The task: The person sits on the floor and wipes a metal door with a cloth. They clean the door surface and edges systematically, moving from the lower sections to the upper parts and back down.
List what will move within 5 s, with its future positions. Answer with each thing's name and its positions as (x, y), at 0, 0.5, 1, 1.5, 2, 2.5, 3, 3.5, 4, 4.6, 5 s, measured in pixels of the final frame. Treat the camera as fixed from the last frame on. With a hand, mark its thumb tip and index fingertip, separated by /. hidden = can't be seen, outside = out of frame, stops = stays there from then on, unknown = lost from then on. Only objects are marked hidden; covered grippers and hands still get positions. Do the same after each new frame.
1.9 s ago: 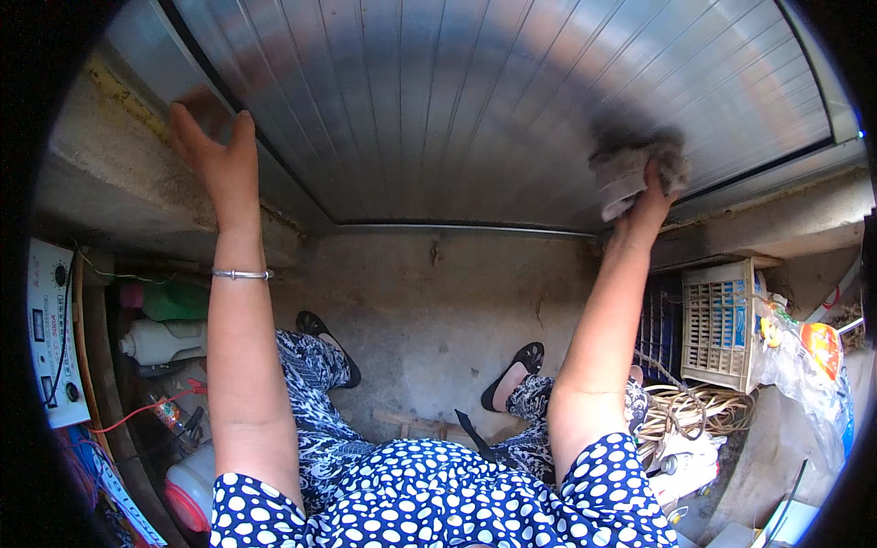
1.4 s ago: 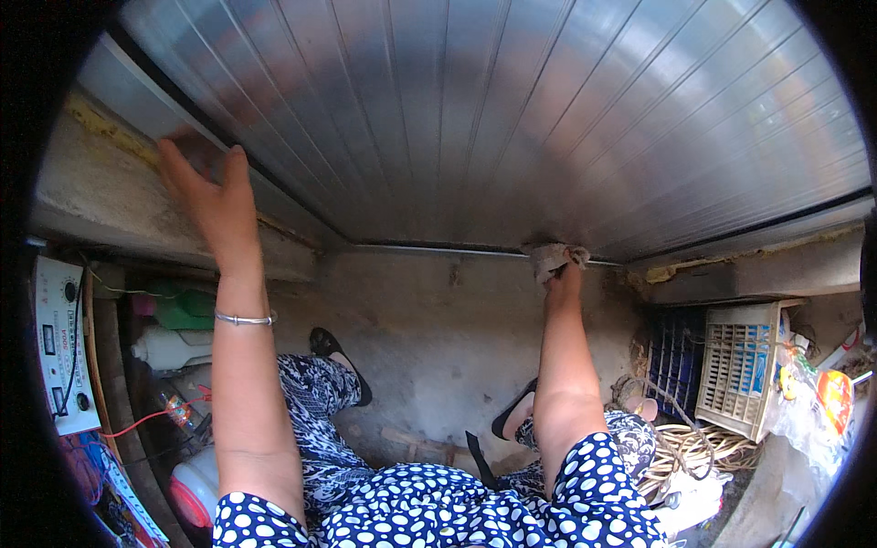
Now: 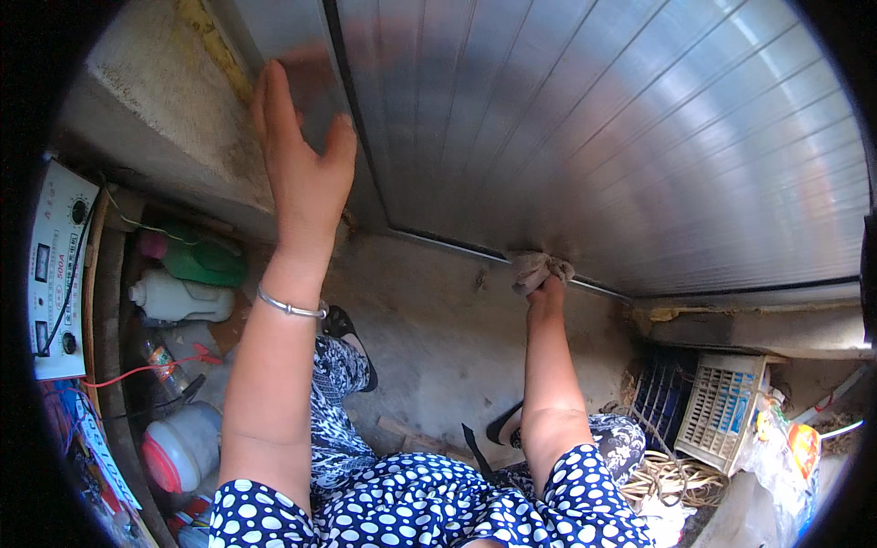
gray-brown cleaning cloth: (540, 270) (519, 261) (626, 197) (521, 247) (505, 262) (518, 187) (492, 221) (465, 250) (459, 201) (446, 216) (452, 238)
left hand: (340, 119)/(279, 64) (339, 122)/(275, 70) (347, 112)/(291, 56) (353, 124)/(299, 59) (363, 126)/(310, 56) (352, 120)/(304, 57) (356, 125)/(316, 56) (359, 139)/(325, 59) (350, 131)/(320, 57) stops
right hand: (551, 257)/(543, 248) (531, 252)/(526, 245) (626, 198)/(622, 176) (528, 238)/(519, 227) (507, 251)/(499, 248) (546, 183)/(526, 163) (498, 212)/(488, 199) (468, 236)/(460, 234) (480, 194)/(463, 183) (448, 203)/(442, 191) (434, 222)/(428, 218)

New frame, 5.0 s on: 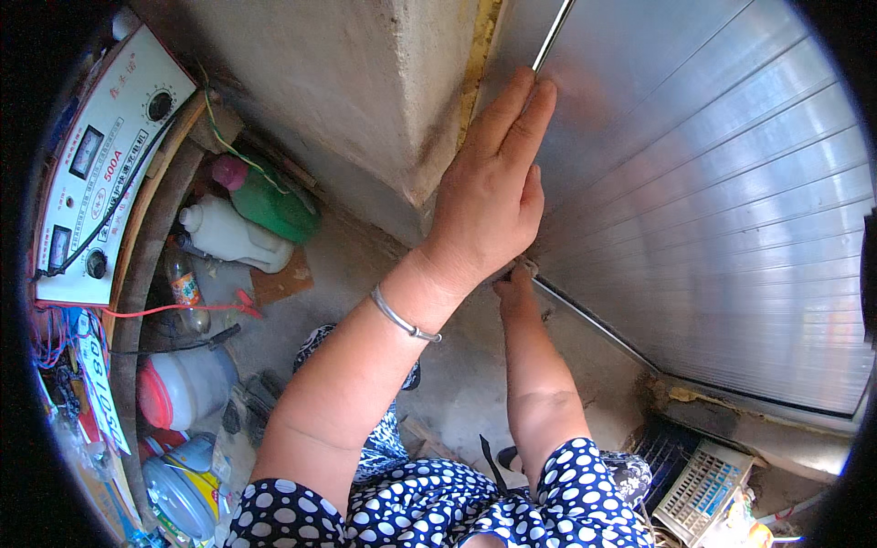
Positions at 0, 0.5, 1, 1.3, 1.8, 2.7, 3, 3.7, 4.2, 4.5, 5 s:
gray-brown cleaning cloth: (522, 267) (568, 246) (699, 120) (581, 206) (529, 266) (671, 41) (563, 169) (491, 247) (531, 193) outside (537, 194)
left hand: (524, 166)/(550, 89) (514, 149)/(549, 85) (498, 138)/(508, 101) (499, 171)/(510, 131) (492, 178)/(486, 138) unknown
right hand: (511, 247)/(504, 241) (583, 244)/(581, 232) (703, 162)/(697, 102) (555, 233)/(545, 212) (508, 279)/(504, 268) (674, 98)/(613, 13) (539, 214)/(518, 188) (467, 253)/(465, 245) (505, 229)/(494, 207) (745, 28)/outside (518, 226)/(498, 207)

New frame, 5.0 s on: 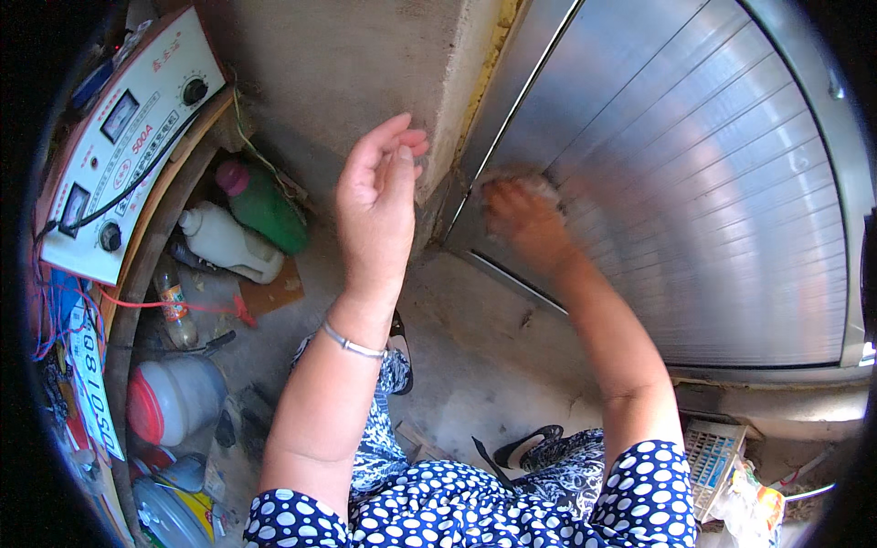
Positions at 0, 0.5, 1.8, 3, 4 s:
gray-brown cleaning cloth: (521, 199) (479, 261) (622, 142) (597, 231) (531, 274)
left hand: (409, 149)/(410, 120) (418, 165)/(419, 136) (355, 136)/(351, 114) (389, 138)/(389, 115) (459, 167)/(461, 139)
right hand: (505, 228)/(487, 211) (461, 272)/(458, 265) (604, 173)/(589, 141) (580, 262)/(571, 240) (515, 289)/(506, 271)

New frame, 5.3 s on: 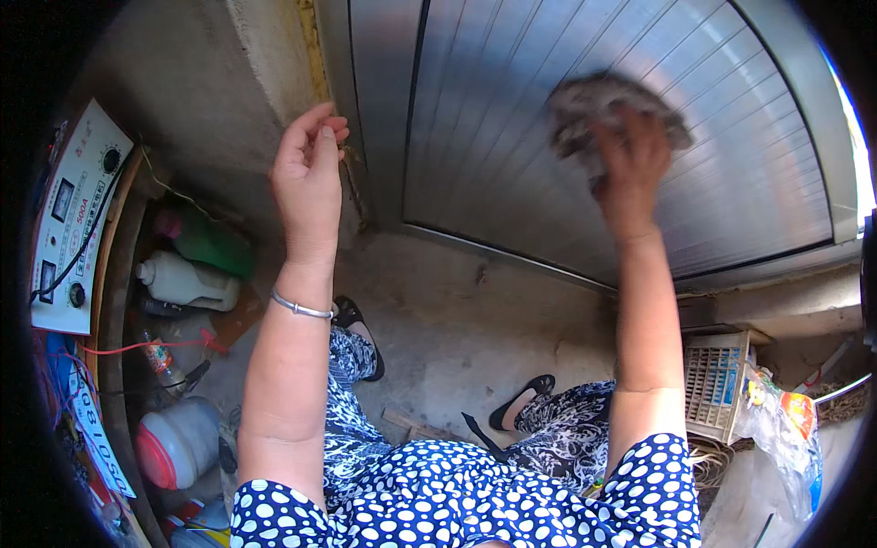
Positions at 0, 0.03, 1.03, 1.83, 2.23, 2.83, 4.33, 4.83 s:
gray-brown cleaning cloth: (614, 121) (602, 137) (525, 247) (612, 192) (521, 254) (560, 252) (526, 262) (704, 211)
left hand: (322, 126)/(325, 107) (329, 126)/(332, 106) (342, 130)/(346, 110) (345, 123)/(349, 104) (350, 132)/(350, 111) (342, 128)/(344, 109) (365, 117)/(333, 85) (352, 109)/(324, 83)
right hand: (616, 152)/(601, 115) (597, 169)/(579, 140) (514, 261)/(508, 251) (601, 196)/(641, 188) (535, 242)/(539, 236) (570, 241)/(570, 237) (539, 248)/(535, 246) (706, 199)/(727, 204)

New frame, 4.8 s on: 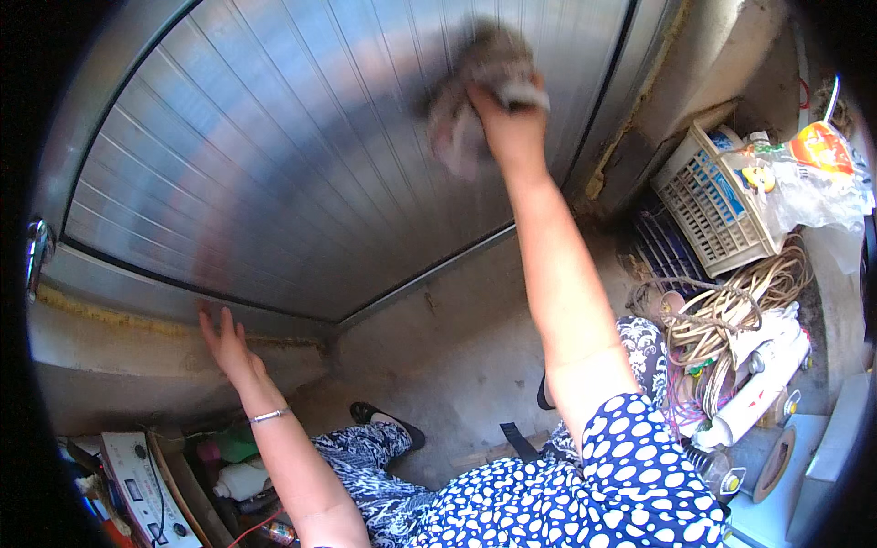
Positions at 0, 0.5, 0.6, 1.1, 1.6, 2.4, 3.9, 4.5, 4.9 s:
gray-brown cleaning cloth: (484, 99) (476, 94) (486, 138) (469, 256) (513, 161) (533, 117) (557, 24) (535, 202) (504, 237)
right hand: (470, 89)/(502, 63) (478, 74)/(508, 46) (479, 131)/(498, 107) (475, 246)/(469, 248) (510, 150)/(526, 139) (534, 112)/(540, 99) outside (528, 198)/(531, 192) (508, 219)/(506, 223)

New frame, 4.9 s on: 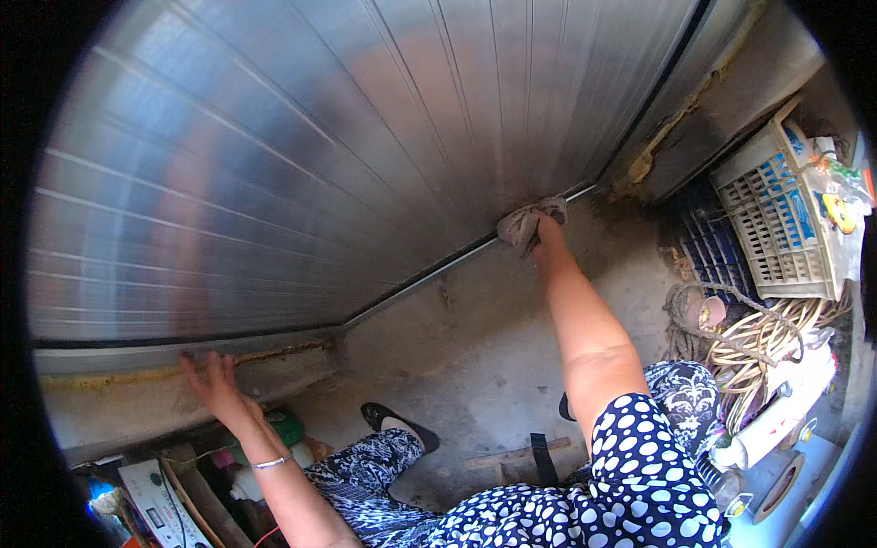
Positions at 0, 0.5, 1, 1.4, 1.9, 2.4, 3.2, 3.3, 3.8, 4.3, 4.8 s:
gray-brown cleaning cloth: (530, 223) outside (671, 7) (607, 160) (581, 207) (492, 255) (421, 292) (437, 283) (586, 209) (492, 253) (409, 296)
left hand: (209, 354)/(183, 351) (217, 338)/(189, 332) (219, 340)/(194, 335) (217, 346)/(189, 346) (213, 356)/(183, 355) (223, 352)/(195, 345) (231, 352)/(199, 337) (230, 356)/(198, 345) (221, 352)/(192, 347) (223, 358)/(193, 351) (237, 349)/(200, 337)
right hand: (535, 203)/(532, 206) outside (670, 9)/outside (601, 151)/(595, 146) (582, 197)/(575, 203) (489, 247)/(493, 245) (411, 280)/(405, 282) (435, 269)/(431, 270) (577, 200)/(577, 200) (490, 241)/(483, 240) (407, 286)/(400, 287)

